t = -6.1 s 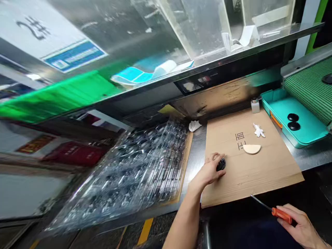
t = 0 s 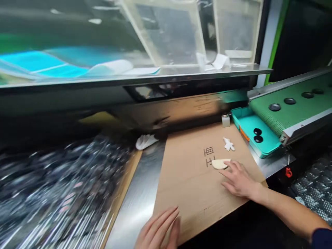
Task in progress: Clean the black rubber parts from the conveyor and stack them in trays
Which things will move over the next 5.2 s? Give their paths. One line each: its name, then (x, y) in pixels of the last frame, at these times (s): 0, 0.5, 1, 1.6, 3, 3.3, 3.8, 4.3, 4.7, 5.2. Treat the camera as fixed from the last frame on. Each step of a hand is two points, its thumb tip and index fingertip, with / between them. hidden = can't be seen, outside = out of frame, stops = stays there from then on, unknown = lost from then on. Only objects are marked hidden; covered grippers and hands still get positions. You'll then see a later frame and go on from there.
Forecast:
cream half-round sponge: (220, 164) hidden hidden (199, 148) (210, 150) (204, 146) (213, 141) (208, 146) (217, 150) (217, 150)
small white wiping cloth: (229, 145) (229, 145) (229, 145) (229, 145) (229, 145) (229, 145) (229, 145) (229, 145) (220, 139) (206, 148)
black oval rubber part: (274, 107) (274, 107) (216, 134) hidden (206, 152) (205, 153) (203, 152) (195, 149) (197, 150) (206, 156)

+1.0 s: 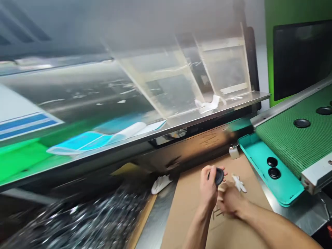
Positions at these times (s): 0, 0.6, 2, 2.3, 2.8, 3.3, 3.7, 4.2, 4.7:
cream half-round sponge: hidden (201, 196) (212, 199) (206, 194) (216, 184) (211, 191) (220, 199) stops
small white wiping cloth: (239, 183) (239, 183) (239, 183) (239, 183) (239, 183) (239, 183) (225, 178) (207, 197) (207, 198)
black oval rubber part: (218, 176) hidden (213, 196) (212, 197) (209, 196) (201, 193) (202, 195) (211, 204) (212, 204)
left hand: (216, 165)/(215, 169) (201, 189)/(210, 184) (205, 186)/(213, 187) (206, 187)/(213, 187) (201, 190)/(208, 185) (194, 191)/(202, 185) (194, 190)/(204, 187) (204, 188)/(215, 200) (204, 189)/(217, 199)
right hand: (219, 199)/(219, 195) (205, 198)/(201, 191) (213, 194)/(213, 192) (210, 191)/(214, 187) (221, 179)/(222, 174) (217, 186)/(219, 182) (227, 178)/(229, 179) (212, 196)/(216, 199) (214, 195)/(218, 199)

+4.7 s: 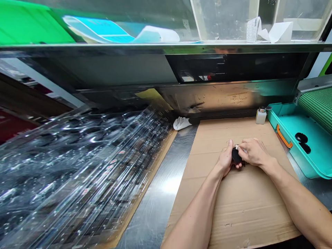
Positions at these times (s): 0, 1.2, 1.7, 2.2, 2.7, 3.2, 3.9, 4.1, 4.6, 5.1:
cream half-round sponge: (251, 152) (251, 152) (251, 152) (251, 152) (251, 152) (237, 155) (225, 147) (242, 142) stops
small white wiping cloth: (238, 147) (228, 147) (221, 152) (225, 153) (250, 140) (263, 148) stops
black oval rubber part: (236, 156) (228, 153) (226, 148) (226, 150) (218, 145) (217, 144) (230, 142) (227, 147) (221, 145) (221, 145)
left hand: (233, 139)/(242, 153) (225, 136)/(231, 147) (219, 135)/(227, 146) (222, 136)/(229, 144) (210, 139)/(221, 139) (208, 142)/(216, 139) (224, 139)/(232, 136) (219, 141)/(227, 137) (214, 142)/(220, 135) (216, 141)/(224, 137)
right hand: (239, 148)/(242, 154) (228, 150)/(225, 151) (225, 153)/(223, 155) (230, 151)/(229, 153) (250, 141)/(250, 141) (238, 157)/(235, 150) (228, 147)/(227, 139) (240, 144)/(240, 142) stops

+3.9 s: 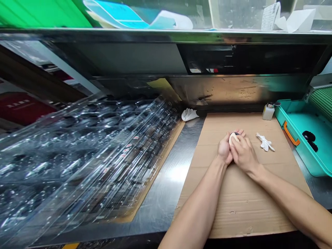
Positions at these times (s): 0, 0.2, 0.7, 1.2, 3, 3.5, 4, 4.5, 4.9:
cream half-round sponge: (233, 139) (248, 136) (248, 137) (248, 137) (249, 138) (251, 135) (253, 133) (243, 134) (244, 129)
black oval rubber part: (236, 136) (233, 140) (227, 138) (228, 137) hidden hidden (210, 171) stops
black oval rubber part: hidden hidden hidden hidden outside outside (237, 137) (238, 138) (241, 140)
left hand: (230, 132)/(238, 129) (225, 134)/(233, 130) (221, 134)/(227, 128) (223, 133)/(231, 129) (247, 143)/(256, 127) outside (243, 135)/(243, 132) (236, 133)/(244, 132) (238, 133)/(245, 128)
right hand: (235, 140)/(233, 132) (245, 138)/(245, 136) (246, 140)/(247, 135) (246, 140)/(247, 135) (242, 142)/(245, 139) unknown

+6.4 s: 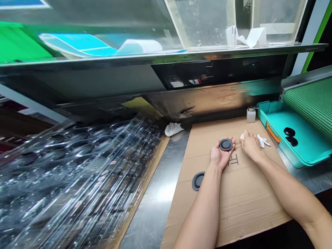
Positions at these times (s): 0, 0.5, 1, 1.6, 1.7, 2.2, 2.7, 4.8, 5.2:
cream half-round sponge: (242, 138) (236, 132) (236, 139) (249, 157) stops
small white wiping cloth: (262, 141) (262, 141) (262, 141) (253, 137) (247, 133) (233, 142) (252, 106) (238, 144) (239, 144)
black oval rubber part: (226, 145) (231, 143) (231, 145) (219, 144) (220, 144) (230, 147) (246, 151) (237, 149) (236, 148)
left hand: (219, 140)/(227, 137) (226, 139)/(232, 136) (227, 137)/(229, 134) (210, 142)/(224, 137) (210, 140)/(224, 136) (222, 136)/(235, 143) (238, 137)/(253, 146) (229, 140)/(238, 145) (229, 139)/(238, 145)
right hand: (243, 139)/(244, 132) (234, 138)/(233, 134) (235, 140)/(235, 139) (255, 136)/(257, 139) (249, 135)/(249, 136) (233, 143)/(233, 143) (255, 105)/(254, 106) (238, 142)/(238, 146) (237, 143)/(236, 144)

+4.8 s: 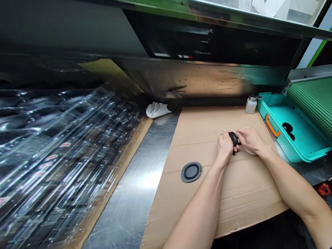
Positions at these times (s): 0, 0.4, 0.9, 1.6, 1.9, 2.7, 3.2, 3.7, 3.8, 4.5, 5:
cream half-round sponge: (254, 149) (254, 149) (254, 149) (254, 149) (254, 149) (254, 149) (254, 149) (247, 136) (246, 140) (244, 150) (244, 150)
small white wiping cloth: (238, 135) (239, 135) (240, 131) (240, 134) (240, 136) (243, 136) (256, 133) (250, 133) (248, 133) (236, 134) (242, 133)
black oval rubber part: (233, 139) (233, 139) (231, 137) (235, 141) (236, 142) (235, 141) (221, 134) (221, 133) (221, 133) (231, 137) (232, 138)
left hand: (226, 129)/(236, 136) (226, 128)/(235, 135) (224, 130)/(235, 132) (229, 130)/(237, 139) (231, 131)/(240, 142) (228, 130)/(237, 138) (217, 132)/(225, 128) (216, 131)/(224, 128) (215, 131)/(224, 128) (224, 129)/(233, 132) (225, 129)/(234, 134)
right hand: (237, 132)/(236, 137) (236, 133)/(234, 134) (239, 131)/(237, 131) (238, 133)/(237, 135) (239, 135)/(239, 139) (241, 134)/(239, 137) (248, 140)/(250, 134) (246, 141)/(246, 139) (246, 145)/(243, 140) (238, 135)/(234, 133) (239, 132)/(241, 135)

